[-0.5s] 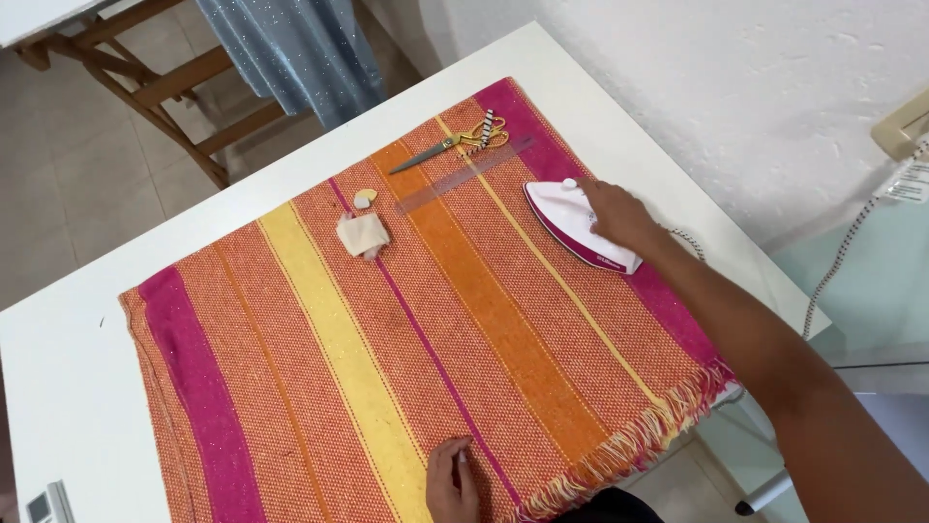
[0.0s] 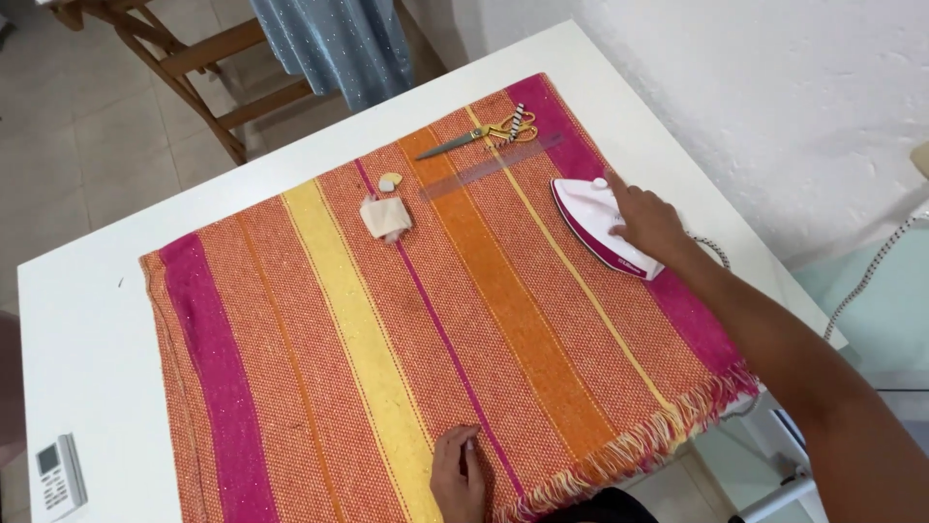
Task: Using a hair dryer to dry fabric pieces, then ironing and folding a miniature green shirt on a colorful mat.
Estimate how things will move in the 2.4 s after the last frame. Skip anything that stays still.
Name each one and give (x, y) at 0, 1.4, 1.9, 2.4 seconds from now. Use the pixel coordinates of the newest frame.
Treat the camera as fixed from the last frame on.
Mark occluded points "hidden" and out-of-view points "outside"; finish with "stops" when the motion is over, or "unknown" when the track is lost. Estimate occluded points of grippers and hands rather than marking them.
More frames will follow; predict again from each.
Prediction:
white and magenta clothes iron: (607, 228) hidden hidden (621, 190)

